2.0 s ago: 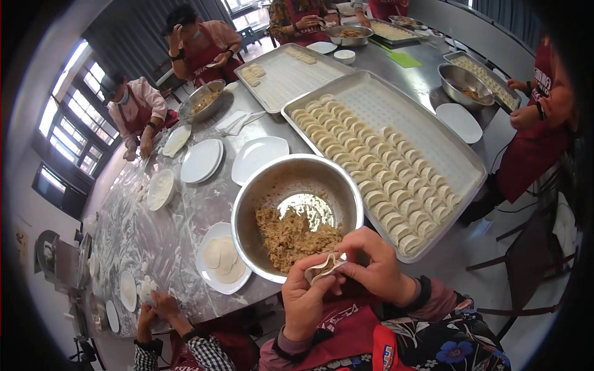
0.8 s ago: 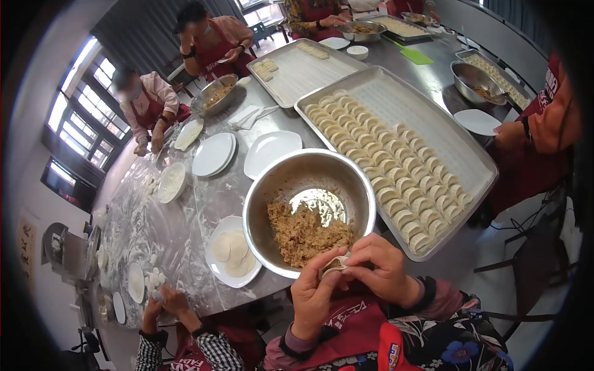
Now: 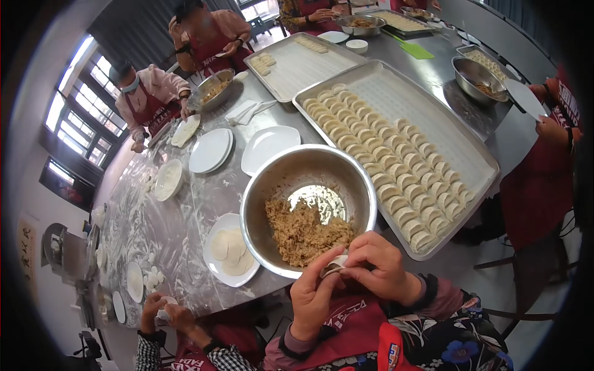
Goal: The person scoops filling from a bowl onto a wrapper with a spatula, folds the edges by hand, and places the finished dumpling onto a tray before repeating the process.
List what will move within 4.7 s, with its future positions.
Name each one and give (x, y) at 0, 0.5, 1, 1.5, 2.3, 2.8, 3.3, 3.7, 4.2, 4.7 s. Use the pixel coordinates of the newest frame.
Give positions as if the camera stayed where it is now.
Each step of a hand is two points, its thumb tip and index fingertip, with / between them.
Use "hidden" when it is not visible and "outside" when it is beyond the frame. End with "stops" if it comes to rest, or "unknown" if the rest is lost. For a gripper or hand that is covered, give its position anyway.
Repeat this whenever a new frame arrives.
crescent dumpling: (335, 265) (331, 268) (327, 269) (328, 270) (319, 273) (317, 273) (308, 273) (316, 277) (342, 271) (343, 266)
left hand: (336, 274)/(331, 251) (338, 276)/(323, 244) (334, 275)/(328, 251) (326, 274)/(317, 249) (317, 275)/(308, 249) (320, 280)/(313, 253) (314, 284)/(301, 255) (315, 284)/(296, 251) (341, 277)/(337, 256) (350, 269)/(345, 251)
right hand: (346, 270)/(350, 263) (343, 269)/(343, 261) (335, 269)/(337, 262) (336, 273)/(336, 264) (323, 275)/(324, 268) (312, 275)/(315, 265) (308, 271)/(306, 267) (312, 285)/(291, 262) (333, 279)/(326, 270) (351, 271)/(345, 267)

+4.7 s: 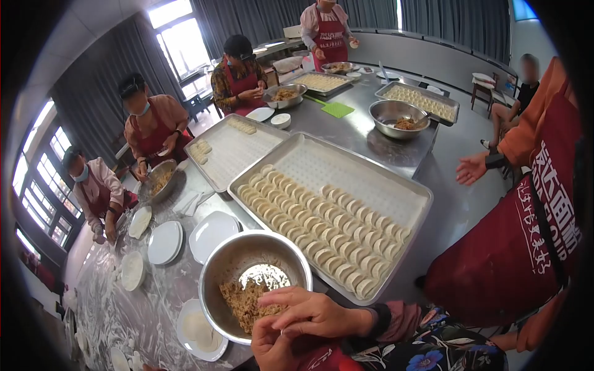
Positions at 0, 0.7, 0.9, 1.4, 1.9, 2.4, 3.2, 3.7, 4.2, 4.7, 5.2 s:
crescent dumpling: (282, 327) (279, 321) (274, 322) (280, 319) (277, 318) (276, 318) (277, 321) (278, 323) (287, 312) (291, 318) (321, 180)
left hand: (288, 329)/(281, 316) (280, 330)/(273, 310) (272, 332)/(272, 308) (258, 330)/(268, 300) (249, 327)/(273, 300) (242, 323)/(275, 300) (246, 316)/(280, 301) (244, 317)/(282, 299) (242, 320)/(281, 293) (243, 319)/(276, 293) (189, 338)/(200, 314)
right hand: (288, 330)/(281, 329) (279, 321)/(268, 319) (278, 321)/(267, 314) (282, 312)/(273, 304) (283, 311)/(271, 301) (275, 314)/(263, 305) (281, 332)/(275, 329) (285, 322)/(272, 321) (292, 303)/(277, 295) (297, 324)/(278, 302) (319, 183)/(317, 178)

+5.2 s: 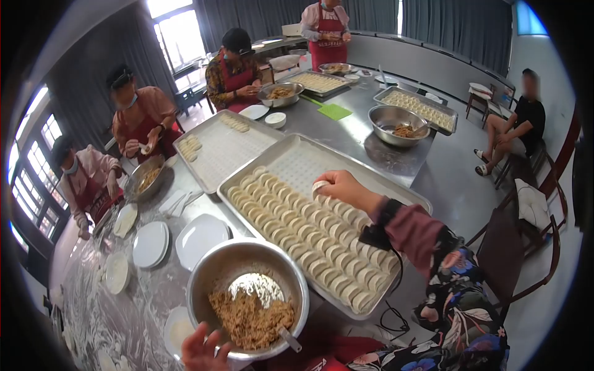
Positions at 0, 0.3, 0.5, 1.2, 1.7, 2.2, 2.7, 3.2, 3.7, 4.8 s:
round dumpling wrapper: (182, 331) (182, 331) (182, 331) (182, 331) (182, 331) (185, 330) (169, 339) (164, 362) (199, 354) (213, 356)
flat metal filling spatula: (290, 339) (290, 339) (290, 339) (290, 339) (290, 339) (290, 339) (292, 338) (286, 329) (257, 285) (266, 307)
left hand: (182, 360)/(192, 334) (174, 364)/(178, 346) (175, 357)/(179, 341) (174, 355)/(174, 343) outside/(163, 367) (184, 337)/(177, 334) (152, 348)/(152, 342) (160, 369)/(154, 357) (192, 360)/(188, 348) (195, 368)/(198, 350)
right hand: (318, 192)/(316, 186) (315, 183)/(315, 178) (313, 191)/(310, 188) (316, 187)/(317, 185) (325, 173)/(321, 166) (320, 339)/(298, 329) (291, 347)/(283, 338) (283, 334)/(280, 331) (265, 283)/(261, 279) (272, 297)/(265, 298)

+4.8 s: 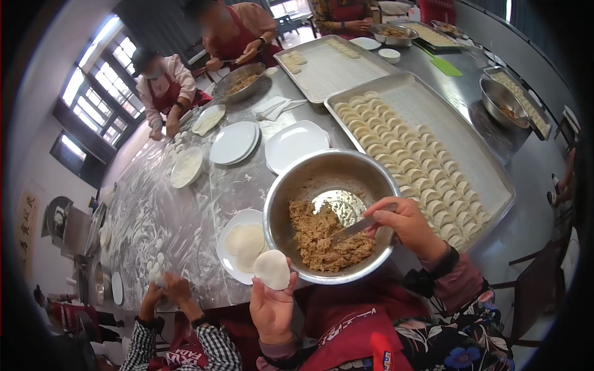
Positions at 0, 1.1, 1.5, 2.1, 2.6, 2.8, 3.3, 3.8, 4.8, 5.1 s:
round dumpling wrapper: (272, 269) (269, 253) (264, 263) (277, 265) (297, 264) (311, 260) (299, 257) (310, 262) (311, 261) (306, 261)
flat metal filling spatula: (360, 225) (374, 232) (374, 224) (375, 241) (382, 234) (346, 259) (318, 264) (346, 251) (345, 251) (349, 252)
left hand: (251, 278)/(262, 258) (238, 266)/(256, 242) (237, 275)/(253, 252) (255, 275)/(265, 254) (266, 275)/(284, 252) (269, 269)/(299, 246) (255, 269)/(292, 246) (270, 269)/(301, 248) (272, 269)/(303, 247) (266, 272)/(296, 249)
right hand: (376, 214)/(367, 214) (399, 243)/(395, 235) (387, 226)/(384, 222) (391, 243)/(387, 237) (406, 226)/(397, 223) (378, 274)/(370, 265) (358, 295)/(346, 289) (385, 234)/(375, 230) (380, 236)/(371, 232) (382, 246)/(374, 241)

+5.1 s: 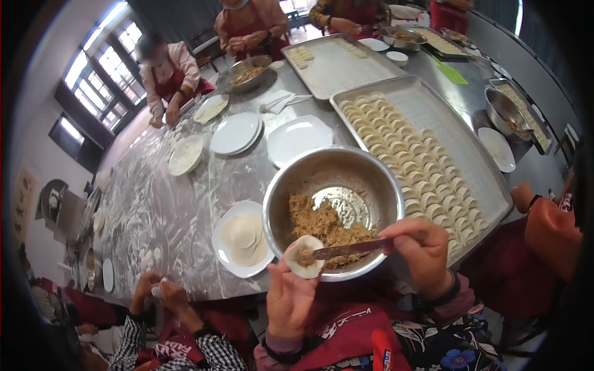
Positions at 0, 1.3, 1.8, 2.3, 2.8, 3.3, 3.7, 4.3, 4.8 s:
round dumpling wrapper: (304, 257) (334, 262) (337, 270) (328, 268) (332, 262) (337, 263) (339, 265) stops
flat metal filling spatula: (353, 249) (402, 239) stops
left hand: (265, 265)/(296, 243) (300, 264)/(331, 246) (342, 279)/(337, 255) (330, 276)/(320, 250) (337, 273)/(324, 250) (339, 271)/(331, 250) (340, 271)/(338, 252) (345, 274)/(345, 256) (342, 272)/(338, 250)
right hand: (386, 244)/(378, 238) (348, 272)/(352, 274) (347, 266)/(350, 260) (357, 259)/(355, 248) (348, 267)/(354, 254) (352, 262)/(357, 252) (354, 263)/(356, 255) (354, 268)/(358, 262) (355, 269)/(360, 261)

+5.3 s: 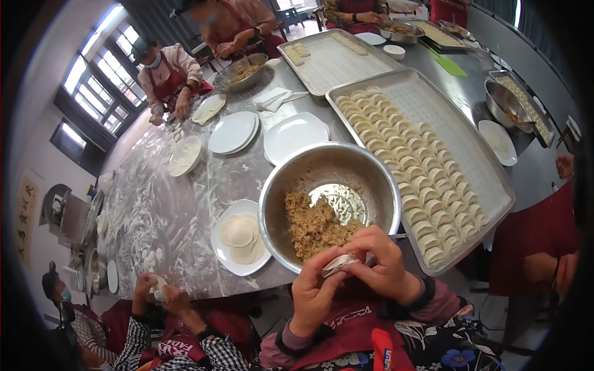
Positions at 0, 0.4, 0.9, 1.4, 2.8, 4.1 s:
right hand: (346, 264)/(350, 257) (349, 260)/(352, 256) (350, 265)/(352, 257) (346, 266)/(349, 259) (342, 265)/(346, 259) (343, 278)/(337, 254)

